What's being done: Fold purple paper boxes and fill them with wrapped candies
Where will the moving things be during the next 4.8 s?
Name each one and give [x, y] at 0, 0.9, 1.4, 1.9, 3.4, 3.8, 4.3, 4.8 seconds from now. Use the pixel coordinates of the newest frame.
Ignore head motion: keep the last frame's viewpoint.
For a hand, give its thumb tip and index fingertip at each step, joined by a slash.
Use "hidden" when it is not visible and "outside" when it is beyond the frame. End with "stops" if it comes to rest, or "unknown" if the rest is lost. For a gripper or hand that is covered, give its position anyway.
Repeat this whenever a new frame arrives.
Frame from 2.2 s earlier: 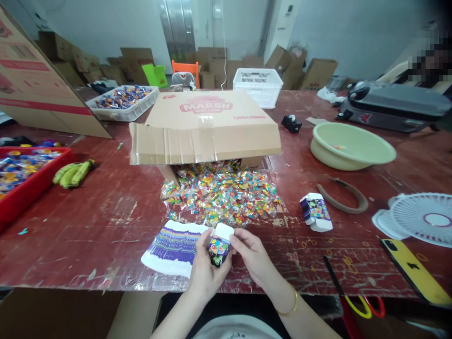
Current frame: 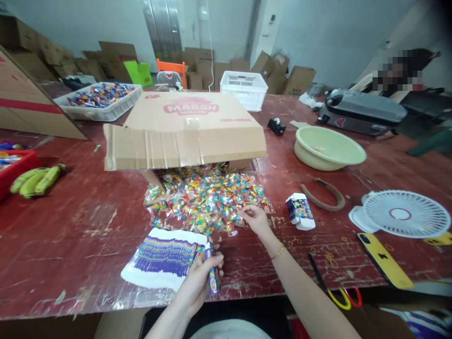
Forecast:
purple patterned paper box: [212, 270] [213, 253] [212, 249] [226, 245] hidden [116, 320] stops
purple patterned paper box: hidden hidden hidden hidden [202, 254] [215, 259] [227, 278] [216, 303]
clear packet of colorful candies: [239, 218] [234, 223] [241, 222] [231, 236] hidden hidden hidden hidden
left hand: [221, 253]/[217, 247] [222, 233]/[217, 236] [228, 248]/[218, 239] [229, 253]/[221, 225] [128, 310]/[102, 285] [215, 271]/[211, 250] [223, 296]/[221, 262] [224, 326]/[213, 292]
right hand: [239, 212]/[243, 212] [238, 219]/[238, 218] [249, 221]/[245, 217] [234, 233]/[234, 235] [197, 271]/[203, 249] [219, 254]/[223, 253] [234, 272]/[217, 263] [220, 285]/[211, 289]

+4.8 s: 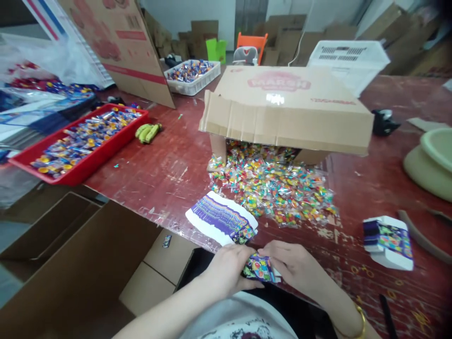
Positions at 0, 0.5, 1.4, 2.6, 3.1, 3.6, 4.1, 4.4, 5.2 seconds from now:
purple patterned paper box: [260, 268] [279, 246] [274, 248] [286, 238] [283, 244] [286, 239] [284, 238] [280, 236] [246, 211]
left hand: [262, 290]/[256, 259] [280, 252]/[275, 225] [269, 256]/[270, 221] [281, 246]/[287, 220] [278, 255]/[282, 220] [280, 248]/[288, 222] [279, 248]/[282, 218] [283, 244]/[279, 218] [247, 217]/[238, 209]
right hand: [270, 257]/[259, 255] [294, 236]/[286, 230] [285, 244]/[279, 233] [296, 232]/[289, 227] [293, 238]/[287, 233] [297, 235]/[291, 231] [298, 239]/[288, 230] [290, 236]/[288, 233] [276, 187]/[273, 186]

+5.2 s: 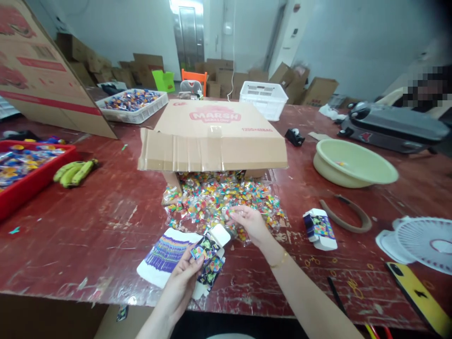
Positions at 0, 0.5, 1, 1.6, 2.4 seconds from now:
purple patterned paper box: [207, 248] [257, 264] [254, 256] [250, 258] [250, 259]
clear packet of colorful candies: [228, 216] [255, 233] hidden hidden hidden
left hand: [206, 257]/[199, 247] [271, 276]/[256, 257] [257, 262]/[248, 240] [253, 265]/[246, 245] [253, 264]/[243, 236]
right hand: [230, 214]/[229, 210] [261, 228]/[259, 229] [264, 245]/[264, 250] [263, 243]/[254, 238] [255, 253]/[248, 244]

